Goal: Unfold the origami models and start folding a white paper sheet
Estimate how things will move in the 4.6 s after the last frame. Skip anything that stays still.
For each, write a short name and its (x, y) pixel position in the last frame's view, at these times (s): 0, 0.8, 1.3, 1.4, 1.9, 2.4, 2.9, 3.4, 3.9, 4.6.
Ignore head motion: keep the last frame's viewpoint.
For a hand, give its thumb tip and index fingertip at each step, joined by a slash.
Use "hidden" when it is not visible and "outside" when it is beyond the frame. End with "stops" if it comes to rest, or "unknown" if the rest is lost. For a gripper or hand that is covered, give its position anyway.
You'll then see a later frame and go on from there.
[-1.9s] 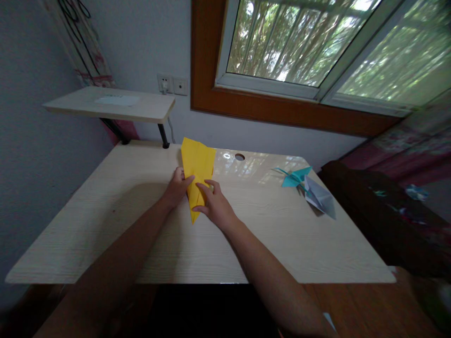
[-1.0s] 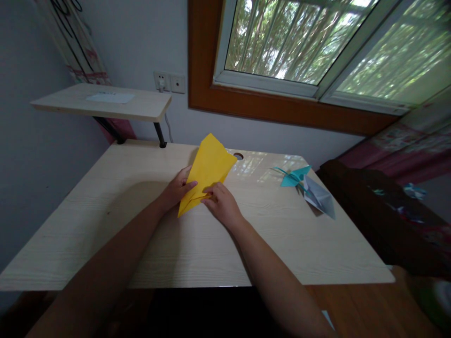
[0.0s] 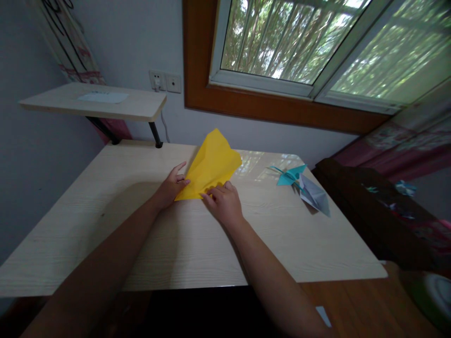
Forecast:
yellow origami paper: (213, 164) (224, 180) (226, 183) (226, 183) (226, 183) (226, 183) (227, 184) (224, 182) (218, 176) (214, 179)
left hand: (191, 180)/(185, 163) (195, 192)/(201, 184) (193, 189)/(198, 184) (194, 189)/(198, 185) (194, 190)/(198, 185) (193, 189)/(197, 186) (192, 186)/(196, 182) (188, 187)/(196, 182) (194, 195)/(196, 184) (196, 195)/(198, 178)
right hand: (203, 195)/(207, 197) (200, 200)/(198, 190) (199, 201)/(200, 186) (199, 201)/(201, 186) (199, 201)/(199, 188) (199, 200)/(199, 191) (200, 199)/(200, 191) (200, 201)/(199, 192) (206, 200)/(206, 188) (214, 205)/(216, 200)

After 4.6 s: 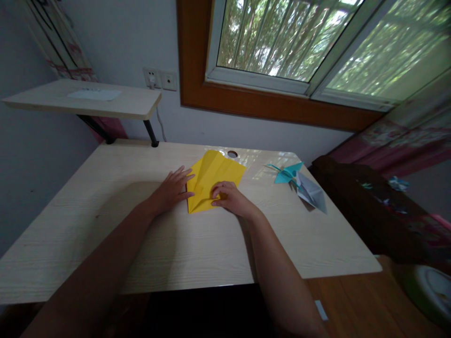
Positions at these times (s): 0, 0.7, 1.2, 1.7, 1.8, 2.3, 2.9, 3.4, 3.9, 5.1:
yellow origami paper: (211, 177) (207, 177) (207, 170) (190, 163) (188, 161) (199, 172) (205, 195) (198, 210) (195, 204) (188, 200)
left hand: (193, 194)/(195, 177) (192, 198)/(195, 180) (176, 171)/(174, 173) unknown
right hand: (211, 204)/(213, 199) (218, 190)/(221, 190) (238, 176)/(240, 176) (216, 190)/(216, 179) (219, 185)/(218, 179) (245, 176)/(249, 172) (230, 188)/(229, 182) (219, 193)/(220, 183) (208, 195)/(206, 185) (204, 206)/(207, 187)

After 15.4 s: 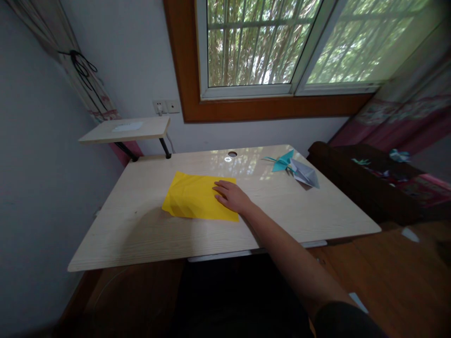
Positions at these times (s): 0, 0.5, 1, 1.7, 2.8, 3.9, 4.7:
right hand: (216, 196)/(212, 189) (217, 196)/(212, 189) (217, 197)/(213, 189) (217, 198)/(211, 189) (192, 203)/(192, 189) (220, 195)/(222, 181) (220, 194)/(222, 180)

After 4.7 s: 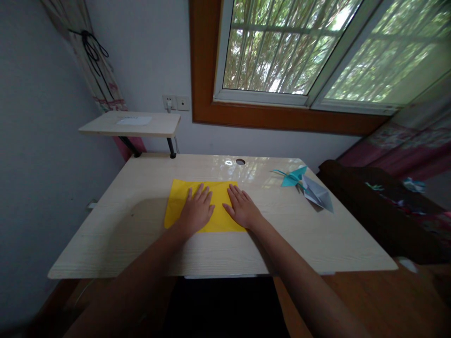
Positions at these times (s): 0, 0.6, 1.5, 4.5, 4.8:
left hand: (212, 206)/(213, 193) (188, 199)/(185, 187) (192, 196)/(196, 186) unknown

